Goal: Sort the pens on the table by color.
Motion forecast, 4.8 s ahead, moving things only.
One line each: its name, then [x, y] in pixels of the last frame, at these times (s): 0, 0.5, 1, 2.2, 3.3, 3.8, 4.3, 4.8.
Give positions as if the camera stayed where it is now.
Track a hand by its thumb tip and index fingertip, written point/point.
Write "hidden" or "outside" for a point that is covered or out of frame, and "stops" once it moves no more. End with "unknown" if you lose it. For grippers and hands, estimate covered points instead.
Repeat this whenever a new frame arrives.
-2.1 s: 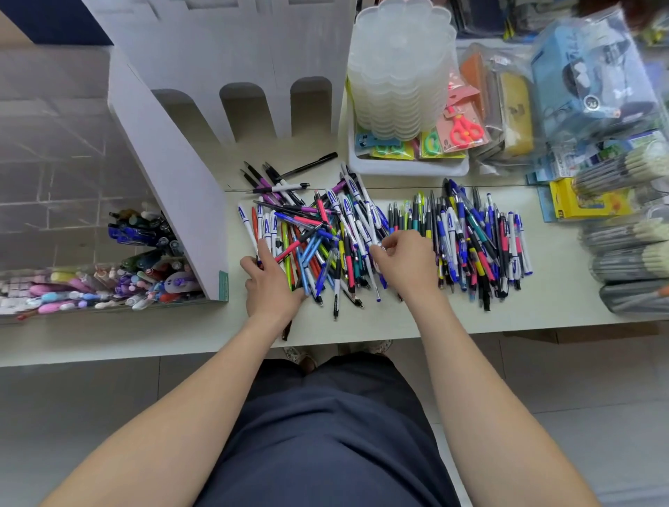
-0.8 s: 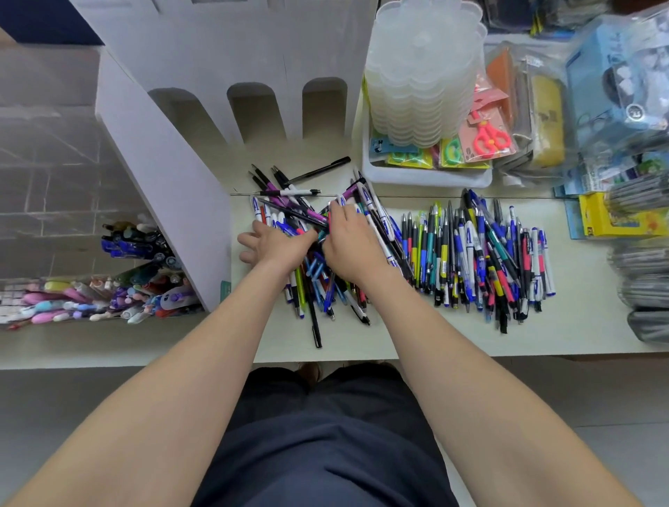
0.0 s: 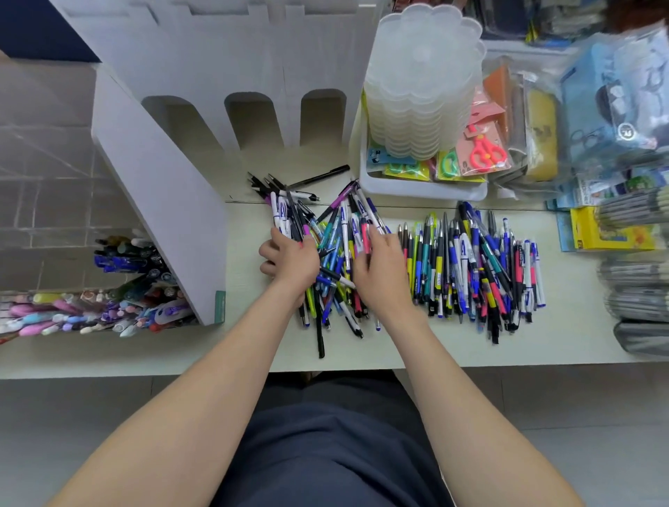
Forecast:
pile of assorted pens: [332, 256] [324, 253] [324, 250] [326, 251] [330, 253] [330, 253] [321, 259] [325, 269]
white pen with black grip: [301, 195] [301, 195] [301, 195] [301, 195] [301, 195] [301, 195] [301, 195] [305, 168]
left hand: [302, 237]/[270, 230] [293, 262]/[281, 244] [286, 267]/[278, 245] [302, 278]/[279, 244] [299, 285]/[282, 250] [287, 247]/[271, 227] [283, 210]/[271, 198] [284, 186]/[271, 168]
right hand: [365, 249]/[363, 233] [313, 243]/[331, 235] [329, 268]/[330, 265] [339, 305]/[352, 311] [369, 269]/[392, 261] [356, 261]/[373, 229] [348, 216]/[343, 203] [335, 189]/[333, 192]

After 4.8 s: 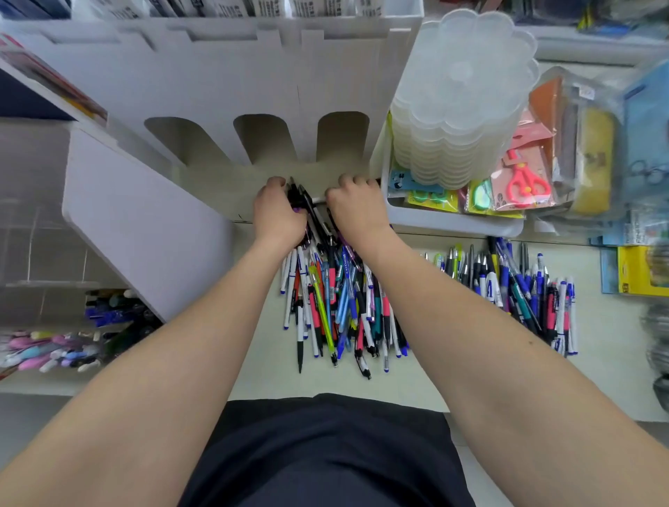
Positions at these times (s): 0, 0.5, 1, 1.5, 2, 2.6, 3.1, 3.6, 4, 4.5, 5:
pile of assorted pens: [337, 298] [335, 297] [343, 297] [343, 297] [343, 297] [328, 303] [337, 303] [364, 297] [375, 299] [358, 296] [364, 296]
white pen with black grip: [319, 200] [311, 189] [348, 196] [391, 263] [391, 277] hidden hidden hidden hidden hidden hidden
purple pen: [346, 209] [346, 209] [346, 209] [346, 209] [346, 209] [341, 198] [311, 187] [413, 272] [421, 282] stops
left hand: [297, 209]/[284, 187] [323, 214]/[290, 214] [317, 207]/[298, 214] [328, 211]/[314, 223] [297, 230]/[296, 231] [300, 272]/[276, 262] [290, 272]/[274, 269] [330, 266]/[296, 254] [344, 267]/[307, 244] [309, 307]/[303, 265] [314, 303]/[306, 276]
right hand: [352, 213]/[349, 215] [342, 204]/[344, 207] [372, 222]/[371, 213] [407, 286]/[407, 283] [394, 300]/[406, 283] [347, 233]/[345, 218] [329, 210]/[334, 213] [422, 297]/[425, 310] [431, 286]/[444, 281] [360, 305]/[389, 266] [372, 326]/[389, 350]

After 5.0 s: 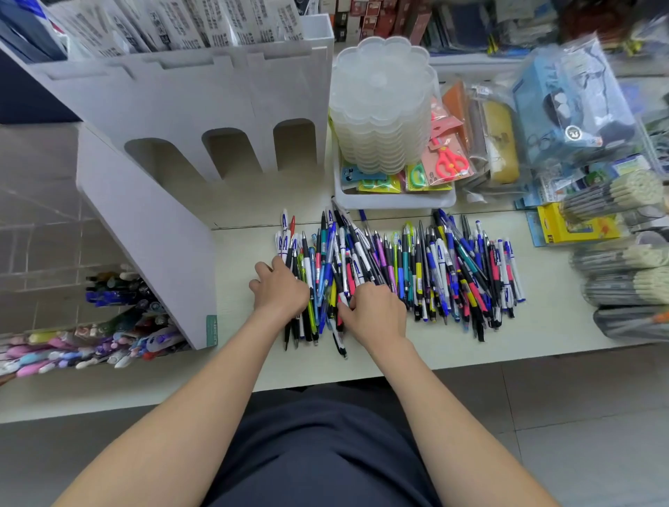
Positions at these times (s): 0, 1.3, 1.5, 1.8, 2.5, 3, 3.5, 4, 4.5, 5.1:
handful of mixed pens: hidden hidden hidden hidden hidden hidden [295, 270] [290, 271] [262, 246] [241, 279]
white pen with blue tip: hidden [326, 222] [345, 214] [419, 203] hidden hidden hidden hidden hidden hidden
left hand: [291, 287]/[281, 267] [295, 294]/[283, 257] [297, 298]/[282, 253] [297, 296]/[282, 250] [302, 298]/[283, 253] [317, 265]/[286, 270] [314, 280]/[284, 270] [301, 277]/[286, 272] [278, 252]/[269, 252] [254, 289]/[235, 287]
right hand: [345, 300]/[362, 315] [345, 230]/[345, 225] [356, 230]/[353, 227] [411, 227]/[403, 225] [398, 265]/[409, 252] [363, 287]/[356, 277] [354, 310]/[344, 300] [367, 315]/[361, 310] [297, 332]/[292, 329] [273, 310]/[271, 302]

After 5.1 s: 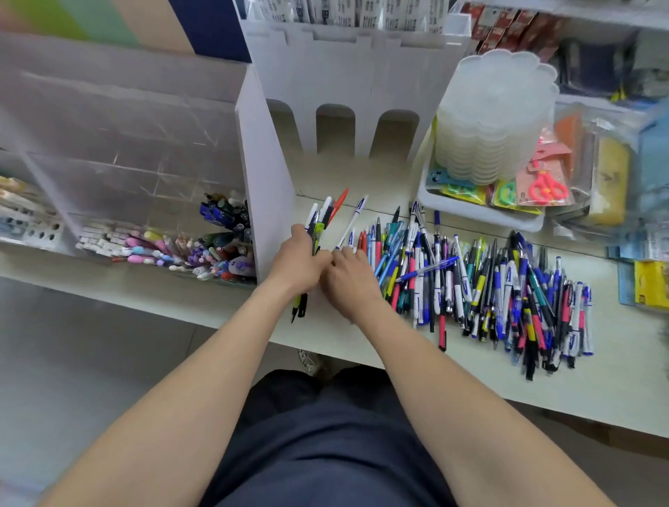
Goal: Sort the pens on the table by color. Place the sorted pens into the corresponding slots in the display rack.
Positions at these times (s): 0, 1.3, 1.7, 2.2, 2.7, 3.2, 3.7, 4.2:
handful of mixed pens: [314, 240] [375, 249] [415, 202] [463, 225] [437, 250] [279, 252] [199, 250] [190, 233]
white pens with blue caps: hidden hidden hidden hidden hidden hidden [198, 243] [194, 197]
left hand: [322, 253]/[307, 246] [385, 268]/[386, 252] [433, 217]/[428, 215] [501, 240]/[488, 227] [463, 276]/[455, 188] [290, 276]/[314, 216] [203, 277]/[218, 185] [197, 270]/[216, 166]
right hand: [330, 279]/[330, 273] [410, 209]/[391, 200] [449, 267]/[420, 275] [460, 253]/[435, 232] [472, 242]/[448, 227] [393, 219]/[368, 207] [218, 218]/[218, 236] [210, 178]/[210, 203]

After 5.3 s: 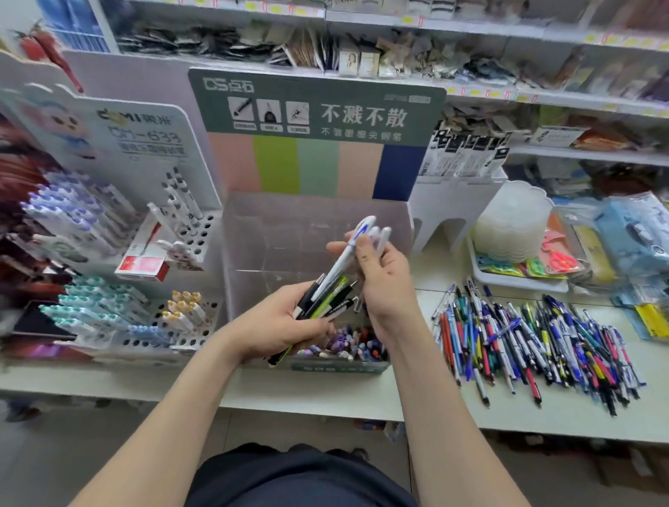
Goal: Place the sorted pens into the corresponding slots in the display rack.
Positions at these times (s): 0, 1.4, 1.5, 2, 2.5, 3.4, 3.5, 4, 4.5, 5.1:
handful of mixed pens: [322, 301] [215, 272] [228, 270] [265, 276] [267, 281] [238, 263] [249, 268] [272, 292] [255, 274] [233, 245]
white pens with blue caps: [353, 251] [250, 260] stops
bunch of black-and-white pens: hidden hidden hidden hidden [342, 234] [292, 278] [285, 278] [290, 266] [329, 249] [293, 262]
left hand: [331, 326]/[333, 312] [231, 289]/[225, 282] [246, 285]/[242, 270] [278, 290]/[284, 263] [283, 296]/[286, 277] [256, 271]/[254, 274] [266, 274]/[263, 280] [278, 313]/[277, 294] [270, 286]/[264, 286] [260, 246]/[257, 257]
right hand: [362, 236]/[345, 242] [278, 240]/[272, 233] [276, 246]/[268, 250] [288, 258]/[285, 286] [336, 232]/[327, 238] [290, 278]/[284, 280] [278, 281]/[270, 285] [277, 281]/[269, 261] [319, 256]/[313, 255] [282, 265]/[269, 268]

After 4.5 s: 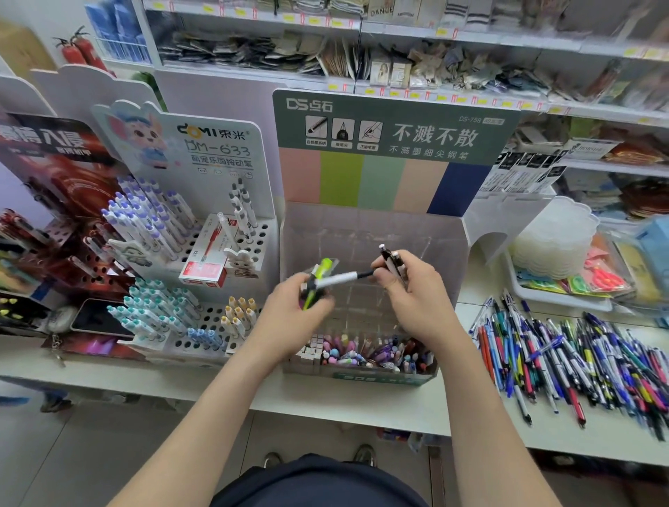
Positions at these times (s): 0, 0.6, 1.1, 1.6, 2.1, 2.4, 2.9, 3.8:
handful of mixed pens: [317, 284] [303, 257] [281, 268] [272, 271] [288, 274] [319, 287] [322, 294] [329, 289]
bunch of black-and-white pens: [391, 263] [357, 275] [358, 216] [318, 209] [304, 219] stops
purple and black pen: hidden hidden hidden hidden hidden hidden [334, 297] [311, 301]
left hand: [331, 297]/[325, 296] [329, 259]/[325, 269] [299, 266]/[283, 241] [289, 269]/[273, 243] [310, 279]/[294, 255] [315, 291]/[320, 275] [326, 290]/[332, 275] [332, 290]/[336, 282]
right hand: [381, 270]/[376, 268] [346, 278]/[332, 280] [366, 186]/[351, 210] [299, 208]/[302, 212] [336, 224]/[338, 212] [333, 269]/[325, 281] [350, 264]/[340, 274] [378, 229]/[371, 230]

